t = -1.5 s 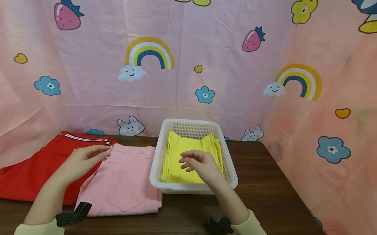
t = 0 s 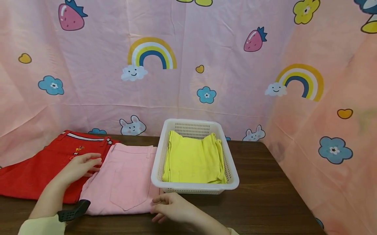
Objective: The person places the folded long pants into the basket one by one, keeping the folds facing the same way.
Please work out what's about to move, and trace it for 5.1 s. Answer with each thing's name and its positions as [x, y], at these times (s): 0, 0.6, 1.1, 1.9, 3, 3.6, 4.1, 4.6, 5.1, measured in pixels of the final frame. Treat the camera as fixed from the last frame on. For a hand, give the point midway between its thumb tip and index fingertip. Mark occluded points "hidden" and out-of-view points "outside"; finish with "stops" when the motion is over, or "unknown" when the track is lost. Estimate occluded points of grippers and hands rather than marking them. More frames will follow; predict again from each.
folded pink pants: [124, 180] [124, 180] [124, 180] [124, 180] [119, 180] [112, 177] [105, 172] [106, 167] [115, 159]
left hand: [96, 158] [96, 159] [100, 165] [102, 173] unknown
right hand: [145, 206] [148, 207] [147, 205] [145, 198] [140, 194] [134, 191] [125, 189] [126, 183] [135, 173]

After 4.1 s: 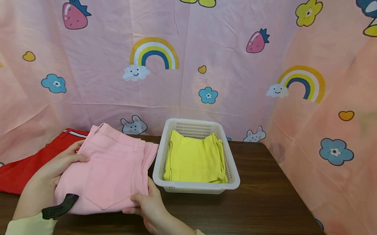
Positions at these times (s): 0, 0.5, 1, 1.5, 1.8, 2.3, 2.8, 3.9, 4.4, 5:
folded pink pants: [108, 170] [108, 165] [117, 158] [134, 150] [143, 148] [162, 147] [175, 145] [191, 148] [198, 146] [202, 154]
left hand: [84, 149] [82, 144] [88, 137] [105, 132] [114, 129] [134, 129] [147, 127] [161, 129] [163, 129] [173, 140]
right hand: [127, 188] [128, 182] [137, 172] [153, 163] [163, 159] [182, 155] [198, 149] [212, 145] [221, 141] [223, 141]

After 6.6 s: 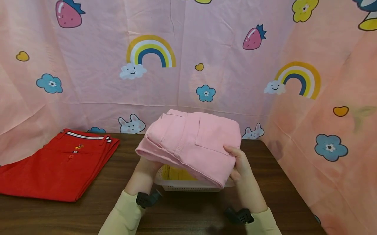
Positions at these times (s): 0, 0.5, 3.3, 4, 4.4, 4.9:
right hand: [217, 144] [221, 144] [215, 135] [207, 133] [212, 127] [210, 130]

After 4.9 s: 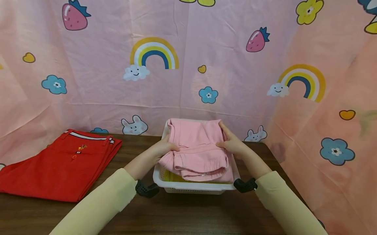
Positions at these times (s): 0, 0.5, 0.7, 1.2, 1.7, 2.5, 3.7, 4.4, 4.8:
folded pink pants: [197, 150] [198, 154] [198, 155] stops
left hand: [173, 140] [175, 146] [174, 146] [171, 146] [173, 147] [175, 158] [175, 162] [181, 167] [180, 168]
right hand: [212, 132] [211, 138] [211, 139] [210, 140] [208, 148] [208, 163] [206, 168] [214, 142] [210, 140]

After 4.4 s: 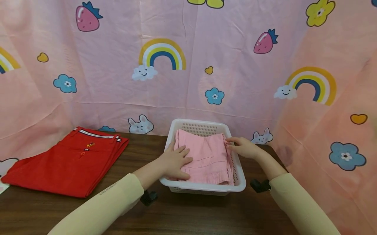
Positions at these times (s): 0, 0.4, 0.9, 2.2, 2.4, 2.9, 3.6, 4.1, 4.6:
left hand: [186, 167] [185, 168] [185, 168] [186, 168] [186, 168] [185, 162] [176, 149] stops
right hand: [220, 143] [216, 141] [215, 141] [215, 139] [215, 139] [216, 138] [211, 147] stops

